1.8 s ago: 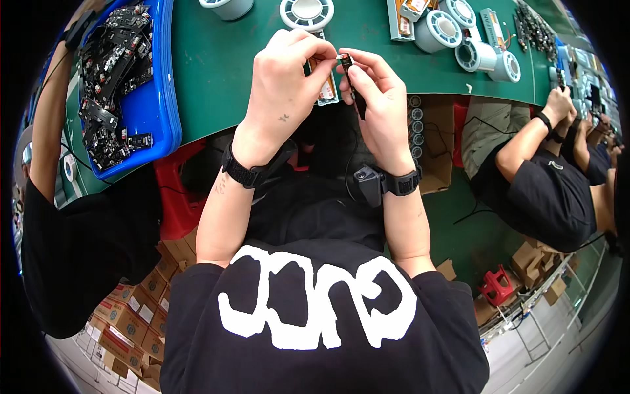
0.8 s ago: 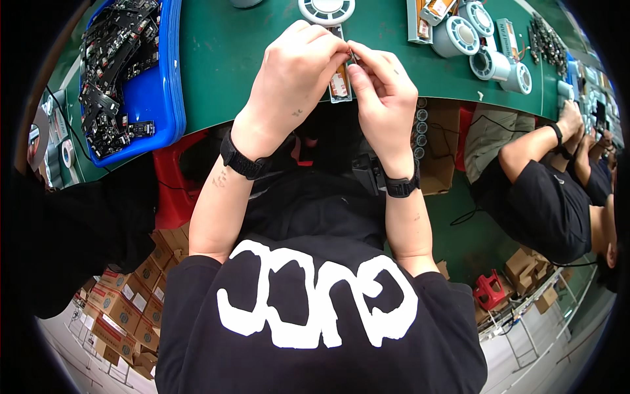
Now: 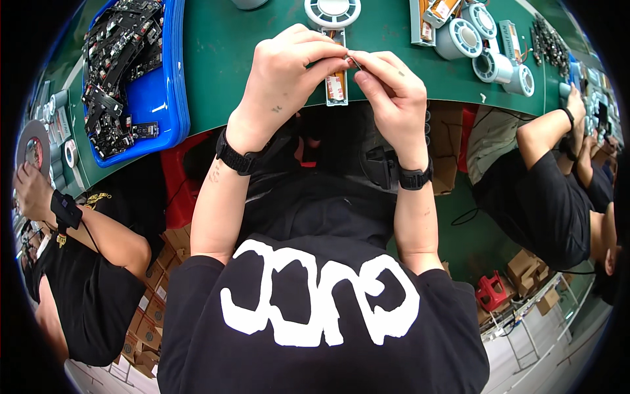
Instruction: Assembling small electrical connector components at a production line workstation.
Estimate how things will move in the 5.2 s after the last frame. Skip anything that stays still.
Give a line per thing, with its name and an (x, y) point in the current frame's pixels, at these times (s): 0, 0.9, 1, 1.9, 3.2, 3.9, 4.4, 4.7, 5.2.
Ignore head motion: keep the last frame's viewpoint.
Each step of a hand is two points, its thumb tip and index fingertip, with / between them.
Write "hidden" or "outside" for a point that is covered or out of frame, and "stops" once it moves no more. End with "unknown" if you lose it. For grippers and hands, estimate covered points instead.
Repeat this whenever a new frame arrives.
light blue handheld fan body: (335, 41) (335, 41) (335, 41) (335, 41) (335, 41) (335, 41) (333, 36) (328, 35) (317, 44)
narrow black circuit board: (355, 65) (414, 68) (423, 77) (398, 61) (398, 68) (402, 111) (360, 92) (306, 89) (247, 129)
left hand: (340, 60)/(342, 49) (321, 51)/(326, 37) (332, 55)/(340, 41) (354, 51)/(349, 46) (350, 56)/(344, 46) (327, 47)/(321, 34) (320, 57)/(322, 43) (326, 55)/(327, 43) (323, 50)/(331, 33)
right hand: (358, 73)/(352, 51) (377, 51)/(369, 34) (376, 53)/(370, 36) (362, 66)/(363, 48) (364, 68)/(355, 49) (359, 54)/(349, 41) (342, 56)/(344, 39) (337, 48)/(349, 33) (339, 47)/(349, 35)

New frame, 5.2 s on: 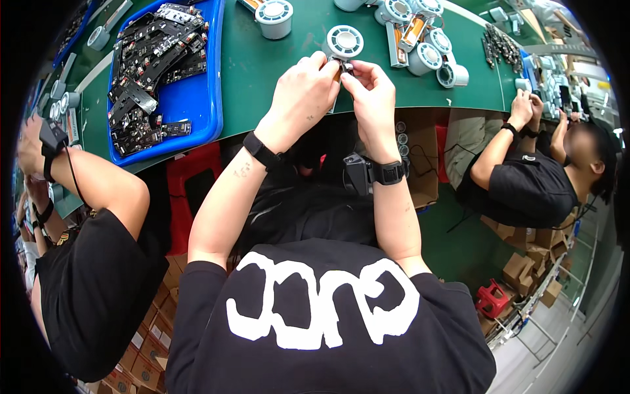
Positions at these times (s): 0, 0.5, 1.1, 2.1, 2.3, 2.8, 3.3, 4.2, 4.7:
light blue handheld fan body: (340, 61) (336, 65) (321, 22) outside outside stops
narrow black circuit board: (346, 71) (340, 83) (323, 33) outside outside stops
light blue handheld fan body: (268, 12) (268, 12) (268, 12) (268, 12) (263, 16) (316, 72) (328, 64) stops
narrow black circuit board: hidden hidden hidden hidden hidden hidden (176, 50) (298, 79) (276, 118)
left hand: (330, 74)/(336, 61) (327, 86)/(334, 71) (306, 102)/(309, 98) (296, 94)/(300, 90) (291, 94)/(295, 88) (190, 55)/(186, 40) (175, 52)/(168, 40) (289, 95)/(293, 74) (300, 121)/(301, 110)
right hand: (342, 71)/(348, 63) (342, 69)/(350, 60) (344, 56)/(362, 32) outside (246, 9)/outside (346, 62)/(314, 53) (354, 58)/(319, 47) (312, 97)/(318, 72) (328, 106)/(337, 92)

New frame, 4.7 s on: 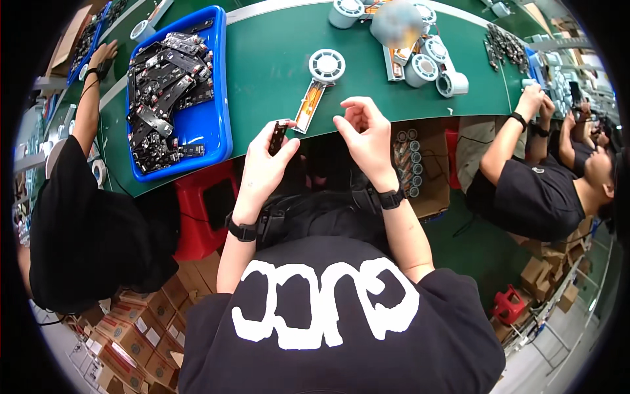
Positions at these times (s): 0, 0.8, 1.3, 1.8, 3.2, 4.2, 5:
narrow black circuit board: (278, 137) (282, 107) (291, 91) (287, 101) (305, 103) (309, 102) (312, 98)
left hand: (300, 139)/(302, 128) (286, 104)/(289, 105) (292, 95)/(300, 85) (286, 102)/(287, 93) (304, 101)/(308, 84) (308, 109)/(311, 89) (307, 109)/(312, 90)
right hand: (326, 123)/(334, 109) (305, 100)/(300, 92) (319, 100)/(316, 90) (324, 94)/(322, 88) (315, 92)/(315, 86) (317, 95)/(318, 88) (316, 100)/(317, 92)

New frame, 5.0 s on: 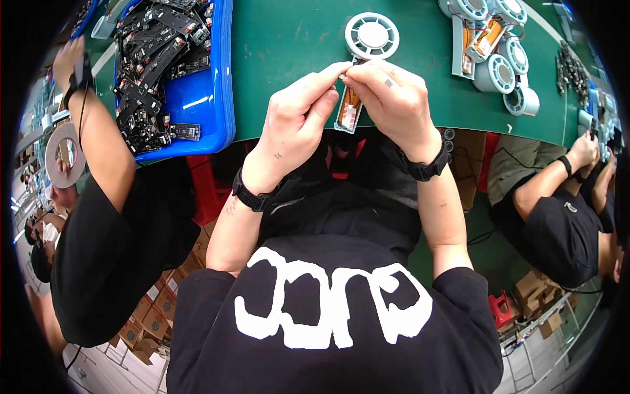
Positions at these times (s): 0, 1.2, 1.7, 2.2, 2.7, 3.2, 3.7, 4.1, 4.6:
narrow black circuit board: (341, 78) (401, 112) (397, 110) (392, 105) (393, 109) (391, 99) (391, 98) (389, 99) (386, 88)
left hand: (333, 92)/(342, 67) (370, 88)/(376, 78) (377, 84)/(381, 76) (378, 88)/(383, 80) (376, 85)/(378, 79) (372, 86)/(379, 79) (372, 85)/(378, 78) (375, 89)/(380, 82) (368, 82)/(370, 69)
right hand: (347, 81)/(349, 72) (408, 100)/(397, 75) (401, 102)/(393, 74) (392, 104)/(389, 76) (391, 104)/(388, 76) (387, 105)/(388, 77) (386, 104)/(388, 75) (385, 107)/(385, 78) (388, 98)/(383, 72)

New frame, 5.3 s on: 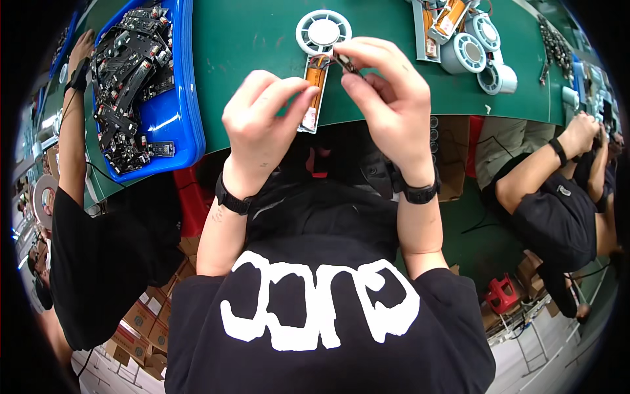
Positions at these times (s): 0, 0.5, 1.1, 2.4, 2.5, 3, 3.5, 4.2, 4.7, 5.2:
narrow black circuit board: (348, 66) (339, 28) (347, 85) (347, 85) (348, 85) (346, 85) (347, 84) (348, 78) (357, 92) (355, 95)
left hand: (315, 93)/(309, 78) (334, 68)/(337, 58) (311, 78)/(311, 70) (328, 78)/(327, 71) (328, 77)/(328, 71) (330, 77)/(328, 69) (332, 78)/(329, 67) (307, 77)/(299, 61) (309, 72)/(310, 61) (316, 67)/(314, 64)
right hand: (351, 71)/(338, 45) (345, 42)/(342, 9) (344, 90)/(345, 65) (346, 96)/(344, 70) (346, 96)/(343, 71) (346, 96)/(339, 71) (354, 92)/(340, 71) (347, 84)/(338, 66) stops

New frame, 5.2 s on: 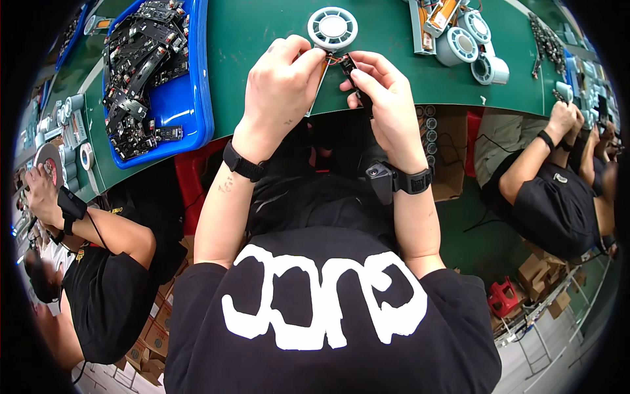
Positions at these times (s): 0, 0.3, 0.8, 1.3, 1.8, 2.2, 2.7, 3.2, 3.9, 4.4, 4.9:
narrow black circuit board: (358, 85) (353, 80) (353, 80) (351, 81) (349, 79) (345, 81) (347, 69) (341, 69) (344, 73) (344, 72) (348, 80)
left hand: (322, 58)/(321, 55) (320, 59)/(318, 58) (323, 59)/(320, 54) (318, 70)/(325, 58) (303, 78)/(323, 53) (304, 78)/(320, 54) (311, 71)/(324, 54) (319, 87)/(325, 63) (313, 92)/(323, 77) (304, 96)/(313, 84) (317, 97)/(333, 74)
right hand: (351, 70)/(344, 55) (346, 71)/(341, 54) (345, 72)/(342, 55) (346, 73)/(342, 57) (344, 72)/(341, 58) (342, 73)/(338, 59) (343, 73)/(345, 54) (334, 69)/(344, 53) (332, 71)/(341, 56) (335, 80)/(348, 50) (352, 82)/(356, 68)

